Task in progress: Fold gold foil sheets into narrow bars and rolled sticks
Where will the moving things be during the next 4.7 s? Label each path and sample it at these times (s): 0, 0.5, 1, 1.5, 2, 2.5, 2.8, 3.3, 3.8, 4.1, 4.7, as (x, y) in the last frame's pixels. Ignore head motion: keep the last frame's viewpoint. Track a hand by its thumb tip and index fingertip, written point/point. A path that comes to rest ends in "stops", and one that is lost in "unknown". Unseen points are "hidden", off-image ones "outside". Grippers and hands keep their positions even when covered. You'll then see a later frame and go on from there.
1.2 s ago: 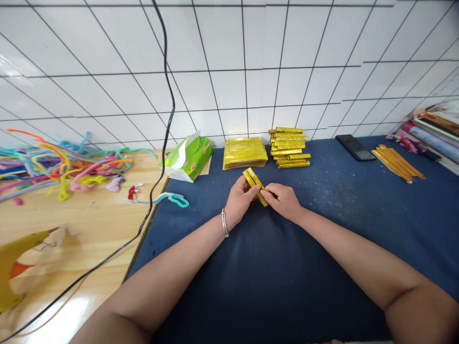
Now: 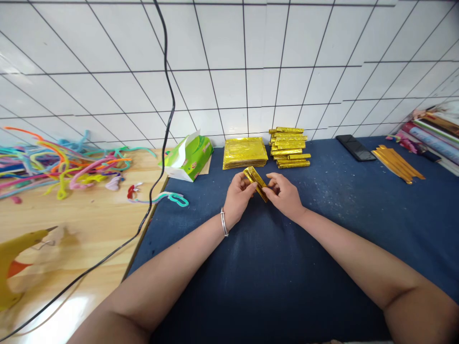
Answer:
left hand: (258, 184)/(253, 175) (259, 184)/(253, 176) (259, 185)/(255, 176) (258, 184)/(254, 176) (255, 184)/(246, 169) (254, 184)/(248, 169) (254, 182)/(249, 173) (251, 180)/(249, 172) (251, 180)/(248, 174) (251, 179)/(247, 176) (251, 179)/(250, 179)
right hand: (267, 189)/(268, 177) (268, 188)/(265, 181) (270, 188)/(267, 178) (271, 187)/(266, 176) (270, 188)/(264, 179) (268, 190)/(263, 180) (269, 190)/(263, 181) (267, 191)/(262, 183) (268, 191)/(261, 183) stops

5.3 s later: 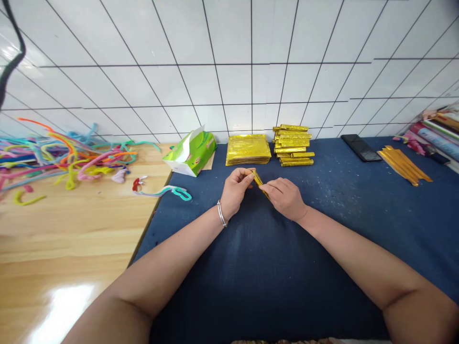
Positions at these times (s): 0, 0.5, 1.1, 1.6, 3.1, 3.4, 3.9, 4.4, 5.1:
right hand: (267, 192)/(260, 189) (265, 197)/(257, 194) (267, 192)/(261, 184) (270, 189)/(263, 182) (270, 190)/(262, 184) (267, 192)/(262, 182) (271, 186)/(266, 178) (273, 181)/(275, 168) (277, 177)/(277, 175)

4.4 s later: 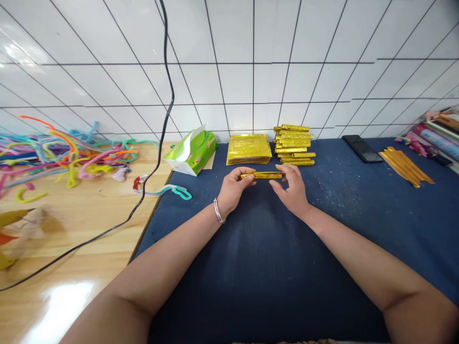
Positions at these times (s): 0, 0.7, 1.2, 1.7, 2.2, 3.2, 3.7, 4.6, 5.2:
right hand: (274, 182)/(276, 169) (277, 177)/(277, 175) (278, 178)/(275, 177) (276, 180)/(273, 178) (275, 180)/(271, 179) (277, 178)/(273, 178) (277, 177)/(275, 179) (278, 177)/(277, 172) (278, 177)/(277, 174)

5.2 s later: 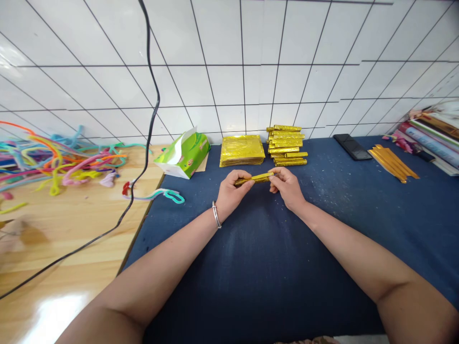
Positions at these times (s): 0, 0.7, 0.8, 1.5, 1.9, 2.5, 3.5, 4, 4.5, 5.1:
folded gold foil stick: (255, 178) (255, 176) (255, 176) (255, 179) (255, 178) (255, 177) (255, 177) (255, 178) (253, 185) (250, 185)
left hand: (252, 182)/(250, 179) (250, 180)/(249, 176) (250, 180)/(248, 176) (250, 181)/(249, 179) (253, 183)/(251, 177) (252, 182)/(250, 176) (252, 182)/(250, 177) (252, 182)/(250, 178) (246, 187)/(246, 184) (242, 188)/(242, 184)
right hand: (271, 177)/(270, 174) (271, 175)/(275, 172) (271, 175)/(274, 174) (269, 178)/(271, 182) (271, 176)/(273, 179) (271, 177)/(269, 169) (270, 178)/(269, 170) (270, 177)/(268, 173) (263, 185)/(261, 183) (262, 187)/(259, 184)

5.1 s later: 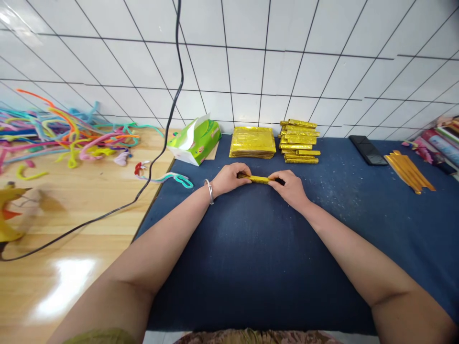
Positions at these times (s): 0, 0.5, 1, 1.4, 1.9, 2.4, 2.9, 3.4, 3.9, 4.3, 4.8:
folded gold foil stick: (259, 180) (260, 179) (260, 180) (259, 182) (260, 186) (260, 190) (265, 188) (262, 177) (271, 190) (269, 184) (265, 183)
left hand: (251, 181)/(251, 177) (251, 178)/(252, 174) (251, 177)/(252, 173) (250, 179)/(252, 175) (260, 188)/(265, 181) (266, 195)/(269, 189) (258, 187)/(262, 183) (260, 178)/(255, 163) (270, 193)/(271, 178) (265, 186)/(264, 168) (258, 184)/(259, 178)
right hand: (271, 182)/(269, 179) (270, 184)/(268, 176) (273, 180)/(270, 177) (269, 184)/(268, 180) (264, 192)/(261, 180) (262, 197)/(262, 181) (265, 192)/(265, 180) (269, 188)/(269, 178) (263, 194)/(259, 183) (267, 189)/(265, 179) (273, 187)/(270, 179)

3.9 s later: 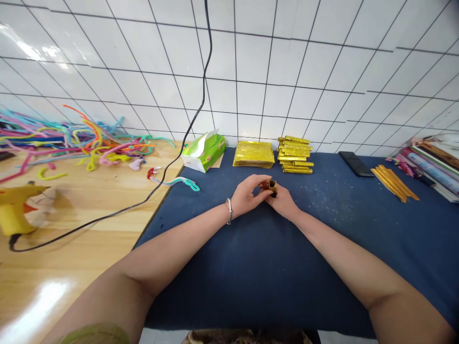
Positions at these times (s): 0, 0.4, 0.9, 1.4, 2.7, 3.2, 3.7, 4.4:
folded gold foil stick: (271, 187) (269, 183) (265, 185) (264, 186) (289, 142) (290, 131) stops
left hand: (270, 192)/(271, 179) (266, 186)/(264, 171) (259, 187)/(260, 183) (260, 189)/(262, 183) (260, 182)/(259, 170) (259, 180)/(258, 169) (259, 180)/(258, 170) (252, 173)/(256, 176)
right hand: (264, 195)/(260, 185) (266, 191)/(265, 182) (272, 191)/(270, 184) (270, 191)/(268, 185) (299, 150)/(297, 145) (301, 132)/(300, 127) (303, 139)/(301, 136) (249, 158)/(250, 153)

